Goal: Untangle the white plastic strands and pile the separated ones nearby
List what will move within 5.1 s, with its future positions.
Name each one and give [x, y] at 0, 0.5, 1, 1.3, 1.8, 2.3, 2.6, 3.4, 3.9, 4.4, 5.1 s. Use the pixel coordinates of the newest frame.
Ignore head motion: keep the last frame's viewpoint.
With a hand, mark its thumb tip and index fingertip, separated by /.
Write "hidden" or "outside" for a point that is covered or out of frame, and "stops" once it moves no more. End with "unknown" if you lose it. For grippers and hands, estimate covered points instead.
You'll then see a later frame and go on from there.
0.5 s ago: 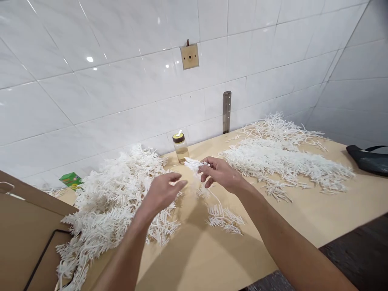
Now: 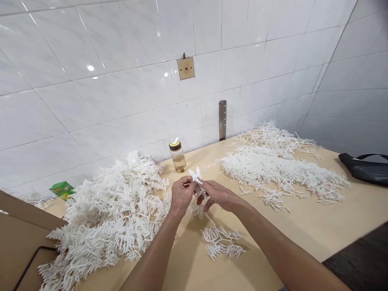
white plastic branched strand: [207, 218] [193, 222] [191, 226] [188, 227] [186, 226] [187, 224] [187, 225] [186, 225] [184, 221] [186, 222] [187, 228]
left hand: [198, 182]/[198, 185] [201, 186]/[199, 192] [196, 186]/[192, 191] [203, 192]/[205, 195] [205, 195]/[202, 199] [200, 192]/[192, 196] [195, 190]/[187, 190] [195, 185]/[190, 199] [197, 187]/[196, 201] [197, 188]/[193, 196] [198, 189]/[195, 197]
right hand: [194, 180]/[193, 193] [202, 177]/[200, 181] [200, 182]/[203, 187] [202, 184]/[199, 186] [202, 186]/[202, 190] [203, 186]/[208, 191] [202, 185]/[206, 191] [203, 183]/[208, 190] [204, 180]/[207, 186] [203, 182]/[206, 189] [202, 183]/[202, 187]

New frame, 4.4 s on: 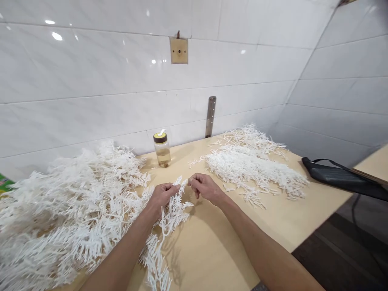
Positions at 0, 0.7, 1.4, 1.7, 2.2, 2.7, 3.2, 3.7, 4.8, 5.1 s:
right hand: [189, 179]/[191, 186] [188, 180]/[187, 184] [187, 184]/[191, 190] [190, 185]/[190, 189] [187, 185]/[187, 189] [210, 174]/[208, 172] [181, 184]/[179, 186] [181, 184]/[181, 187] [184, 186]/[184, 189] [191, 183]/[190, 187]

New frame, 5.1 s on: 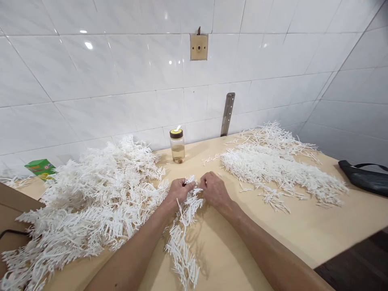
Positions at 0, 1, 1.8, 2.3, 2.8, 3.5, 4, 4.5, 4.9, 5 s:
right hand: [206, 179]/[204, 183] [196, 180]/[196, 182] [207, 180]/[205, 182] [205, 176]/[203, 176] [196, 181]/[196, 184] [199, 184]/[197, 186] [225, 171]/[224, 171] [197, 182]/[196, 185] stops

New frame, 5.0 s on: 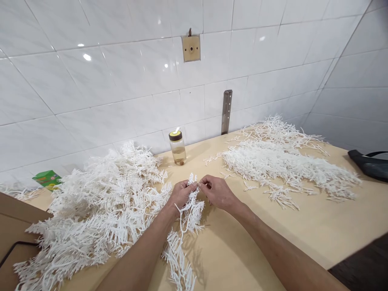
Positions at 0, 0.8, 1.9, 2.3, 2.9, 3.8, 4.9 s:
white plastic branched strand: [186, 227] [187, 226] [189, 228] [194, 229] [191, 225] [188, 225] [188, 230]
right hand: [201, 184]/[200, 187] [199, 183]/[197, 185] [198, 188]/[200, 191] [203, 190]/[202, 193] [206, 178]/[205, 178] [199, 184]/[197, 187] [201, 181]/[207, 187]

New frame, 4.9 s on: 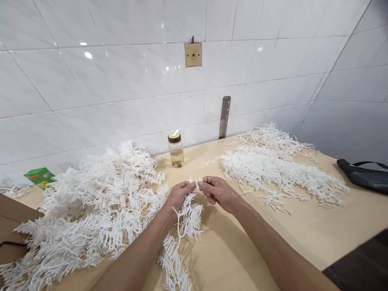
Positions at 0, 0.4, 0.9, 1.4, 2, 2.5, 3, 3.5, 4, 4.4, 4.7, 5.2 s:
white plastic branched strand: [184, 232] [188, 229] [189, 229] [188, 228] [190, 229] [188, 228] [183, 228] [187, 233] [185, 228] [184, 234] [183, 242] [183, 233]
left hand: [196, 183]/[193, 189] [195, 181]/[191, 186] [193, 180]/[191, 186] [191, 178]/[187, 187] [197, 184]/[194, 189] [197, 183]/[192, 188] [188, 176]/[182, 186] [200, 187]/[196, 192] [190, 178]/[187, 189] [205, 192]/[200, 196] [212, 204]/[206, 207] [201, 187]/[195, 183]
right hand: [199, 183]/[204, 190] [196, 182]/[200, 187] [195, 185]/[197, 189] [209, 181]/[209, 180] [196, 185]/[202, 189] [196, 186]/[202, 193] [188, 196]/[186, 202] [207, 182]/[206, 186] [194, 196]/[194, 200] [214, 180]/[213, 177] [203, 193]/[200, 194] [206, 181]/[207, 183]

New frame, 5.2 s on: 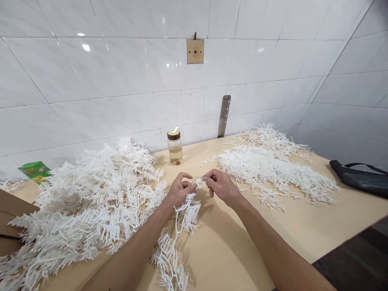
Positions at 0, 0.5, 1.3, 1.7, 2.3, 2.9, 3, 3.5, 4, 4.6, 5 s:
white plastic branched strand: [180, 228] [182, 231] [182, 227] [184, 225] [181, 236] [179, 232] [179, 232] [180, 232] [181, 233] stops
left hand: [199, 184]/[193, 180] [205, 193]/[199, 181] [199, 184]/[195, 187] [198, 182]/[197, 180] [207, 194]/[202, 198] [200, 188]/[200, 193] [201, 189]/[199, 194] [203, 190]/[199, 195] [202, 189]/[197, 195] stops
right hand: [204, 178]/[205, 181] [199, 179]/[201, 189] [194, 184]/[199, 188] [192, 183]/[197, 188] [200, 182]/[200, 189] [203, 181]/[206, 186] [203, 182]/[205, 186] [203, 184]/[201, 187] [203, 185]/[199, 187] [225, 174]/[222, 174] [200, 186]/[196, 187]

